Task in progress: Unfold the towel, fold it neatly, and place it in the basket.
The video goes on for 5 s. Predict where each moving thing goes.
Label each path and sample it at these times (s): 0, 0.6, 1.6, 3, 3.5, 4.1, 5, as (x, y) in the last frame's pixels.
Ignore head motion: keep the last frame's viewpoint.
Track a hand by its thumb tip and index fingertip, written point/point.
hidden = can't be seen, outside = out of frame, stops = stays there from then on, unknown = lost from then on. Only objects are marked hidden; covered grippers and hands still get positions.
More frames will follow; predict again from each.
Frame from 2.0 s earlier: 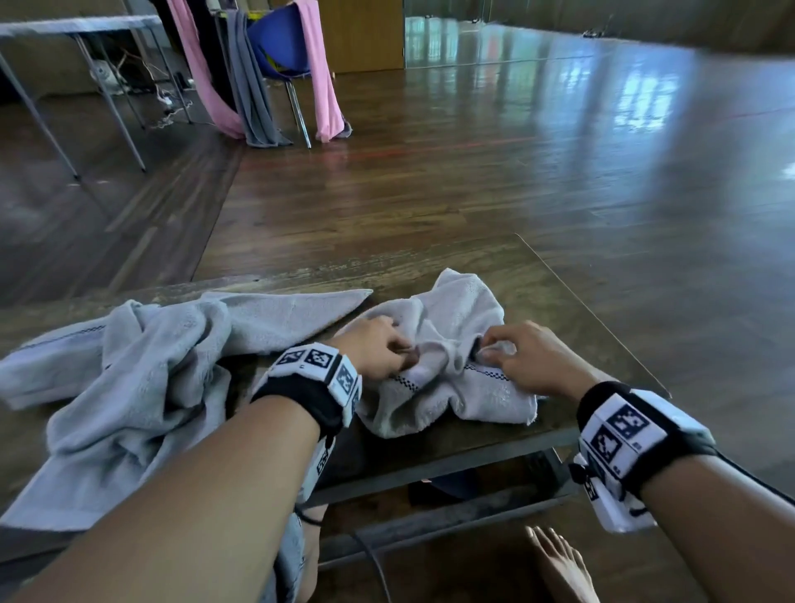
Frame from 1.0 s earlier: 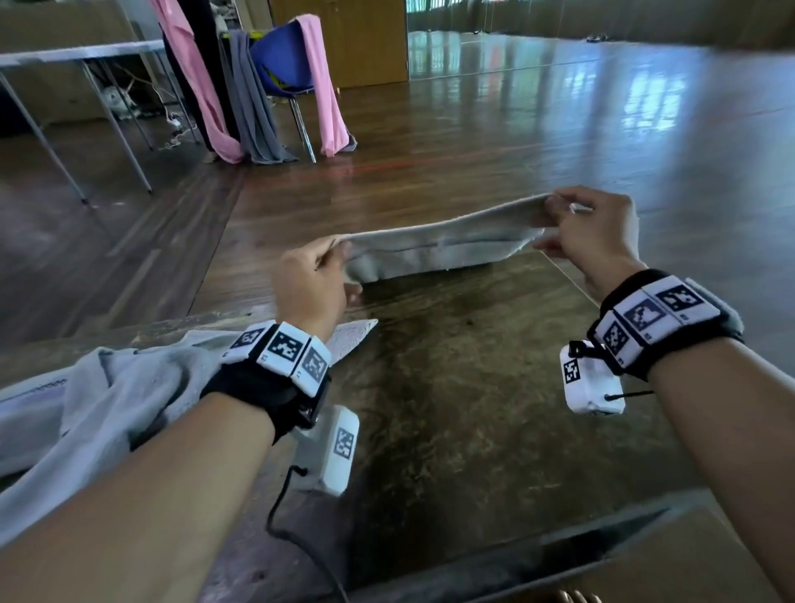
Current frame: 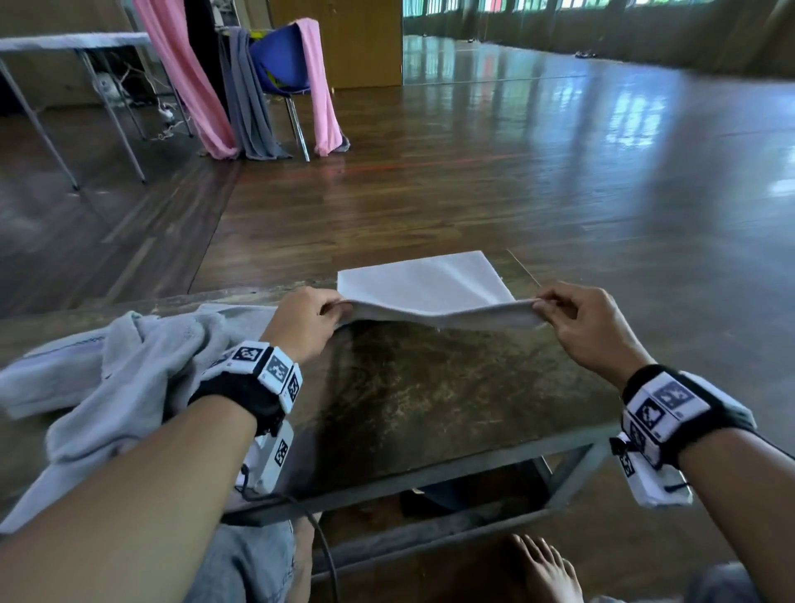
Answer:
grey towel with checkered stripe: (429, 291) (452, 328) (444, 403) (452, 343) (449, 384) (483, 379) (482, 384)
left hand: (348, 304)/(344, 329) (373, 328)/(343, 357) (378, 382)/(360, 393) (378, 327)/(357, 343) (419, 323)/(418, 299) (486, 291)/(473, 298) (492, 303)/(485, 302)
right hand: (539, 305)/(533, 312) (582, 332)/(579, 343) (538, 387)/(549, 397) (506, 305)/(509, 307) (484, 358)/(476, 360) (491, 320)/(485, 310) (492, 308)/(503, 305)

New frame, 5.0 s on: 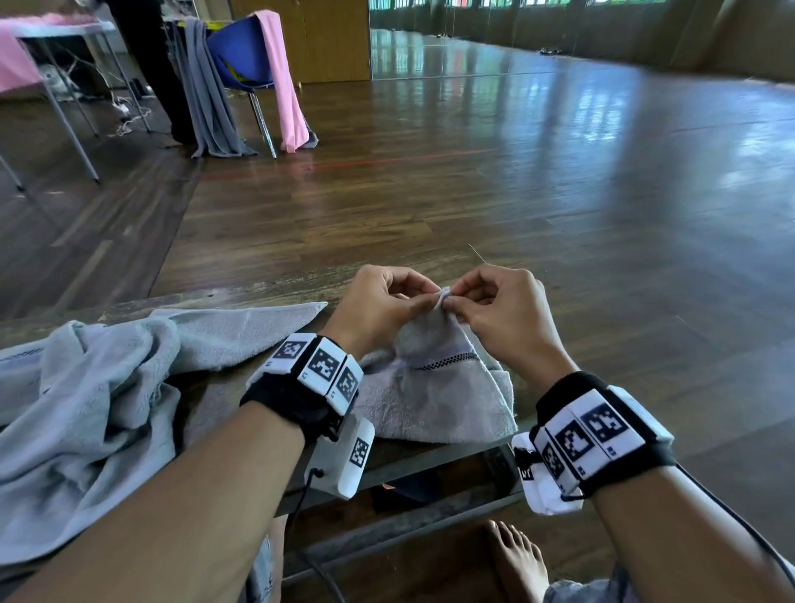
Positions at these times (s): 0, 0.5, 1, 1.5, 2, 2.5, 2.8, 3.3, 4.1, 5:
grey towel with checkered stripe: (435, 379) (439, 381) (440, 381) (437, 372) (436, 373) (426, 372) (426, 367) (421, 358) (412, 331) (427, 374)
left hand: (442, 299)/(436, 298) (443, 300)/(436, 299) (442, 303)/(433, 300) (428, 326)/(406, 333) (358, 337)/(347, 345) (336, 319)/(341, 317) (342, 311)/(324, 298) (321, 293)/(319, 299) (319, 359)/(311, 361) (339, 331)/(330, 341)
right hand: (444, 303)/(453, 300) (446, 302)/(457, 300) (448, 294)/(453, 297) (471, 283)/(472, 287) (537, 298)/(537, 303) (532, 303)/(536, 312) (535, 296)/(536, 300) (528, 287)/(532, 285) (526, 334)/(527, 342) (514, 326)/(518, 329)

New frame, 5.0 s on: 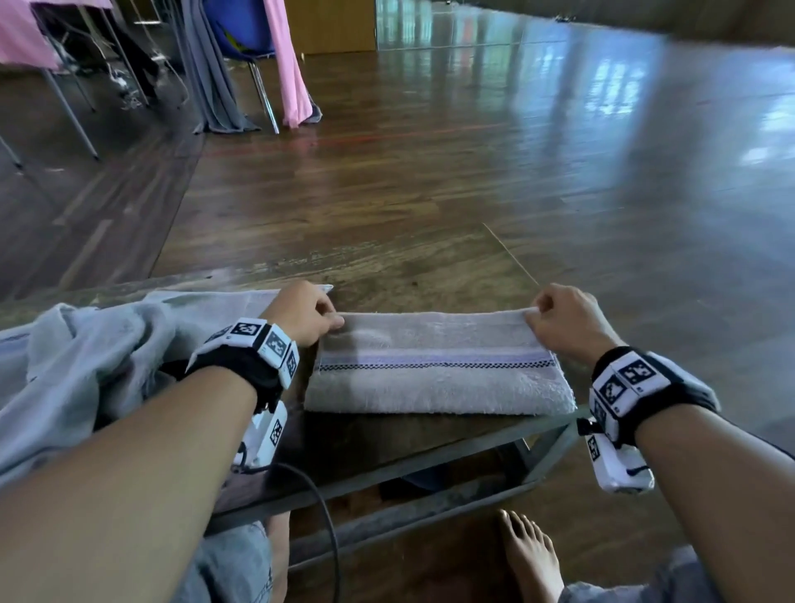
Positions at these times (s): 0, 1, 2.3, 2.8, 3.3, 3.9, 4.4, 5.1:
grey towel with checkered stripe: (437, 363) (429, 309) (421, 331) (412, 375) (411, 375) (400, 379) (404, 374) (405, 366)
left hand: (343, 317)/(333, 327) (324, 323)/(329, 309) (385, 349)/(364, 356) (419, 383)/(404, 343) (381, 370)/(377, 335) (335, 374)/(322, 340) (335, 373)/(311, 342) (340, 387)/(333, 386)
right hand: (532, 312)/(537, 316) (551, 329)/(542, 321) (477, 357)/(478, 355) (417, 375)/(408, 354) (425, 374)/(439, 330) (439, 360)/(488, 321) (402, 387)/(420, 370) (454, 438)/(427, 409)

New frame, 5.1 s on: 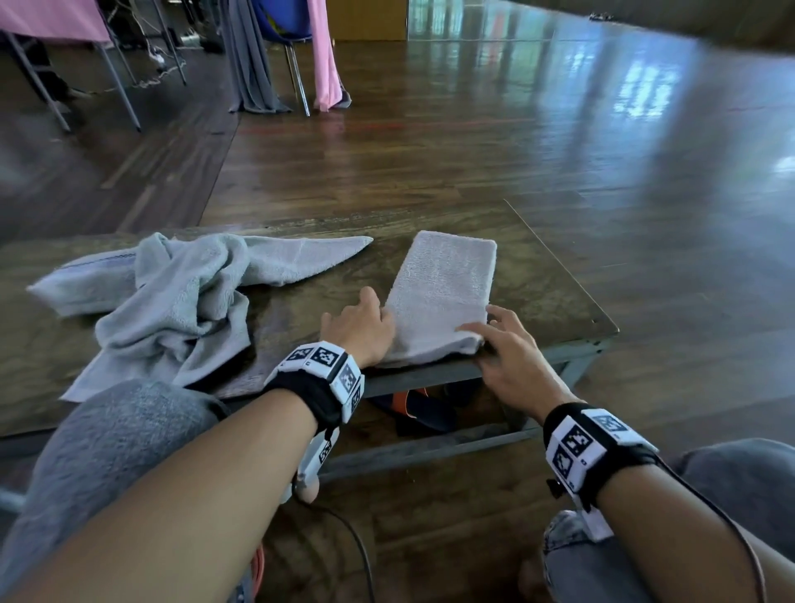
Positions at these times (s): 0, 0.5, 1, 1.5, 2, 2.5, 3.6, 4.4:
grey towel with checkered stripe: (439, 296) (474, 310) (462, 333) (466, 331) (428, 318) (419, 311) (410, 304) (419, 324)
left hand: (386, 308)/(378, 310) (448, 320)/(431, 333) (428, 296)/(411, 319) (433, 294)/(416, 317) (416, 297)/(412, 293) (452, 354)/(444, 295) (410, 293)/(413, 281) (410, 308)/(403, 282)
right hand: (474, 354)/(454, 331) (504, 301)/(532, 336) (497, 307)/(508, 333) (494, 307)/(514, 329) (470, 321)/(467, 341) (484, 323)/(475, 334) (448, 312)/(439, 315) (423, 311)/(434, 285)

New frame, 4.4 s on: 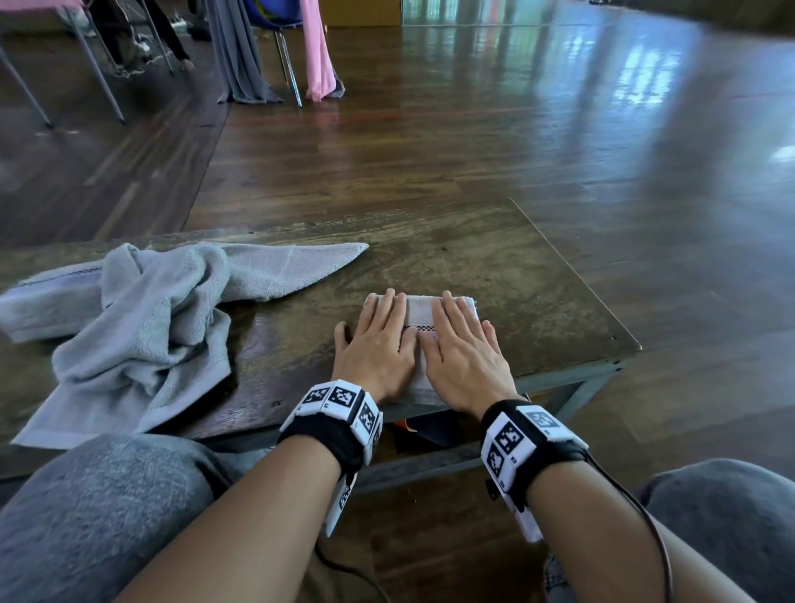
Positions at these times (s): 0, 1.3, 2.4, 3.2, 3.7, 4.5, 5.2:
grey towel with checkered stripe: (420, 342) (420, 342) (383, 272) outside outside outside outside
left hand: (411, 326)/(403, 296) (383, 318)/(358, 293) (377, 245)/(359, 241) outside outside outside outside
right hand: (426, 330)/(438, 299) (448, 339)/(483, 310) (457, 222)/(449, 259) outside outside outside outside

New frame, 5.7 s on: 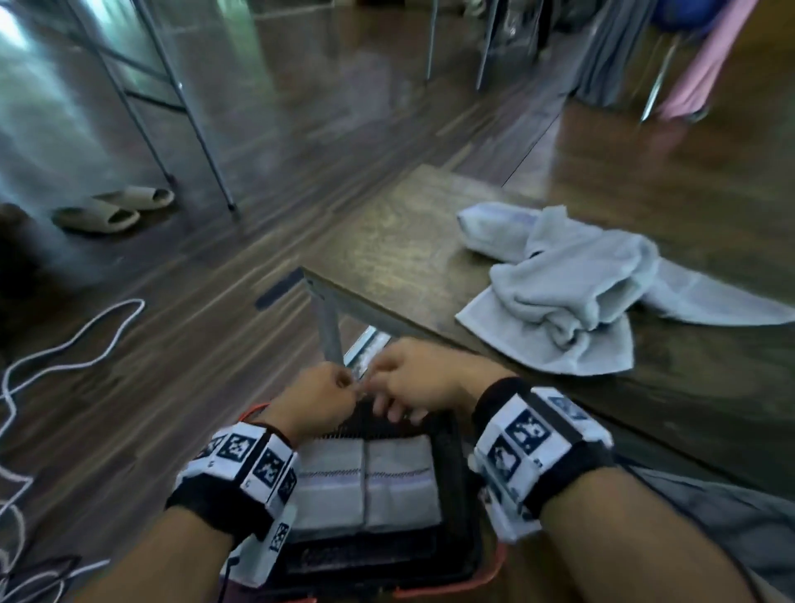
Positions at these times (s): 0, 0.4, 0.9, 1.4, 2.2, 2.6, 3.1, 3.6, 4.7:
crumpled grey towel: (565, 296) (565, 296) (633, 299) outside outside outside outside outside outside
left hand: (360, 389)/(356, 409) (549, 297)/(557, 305) outside outside outside outside outside outside outside
right hand: (371, 384)/(368, 404) (639, 232)/(618, 249) (717, 273)/(718, 259) outside outside outside outside outside outside

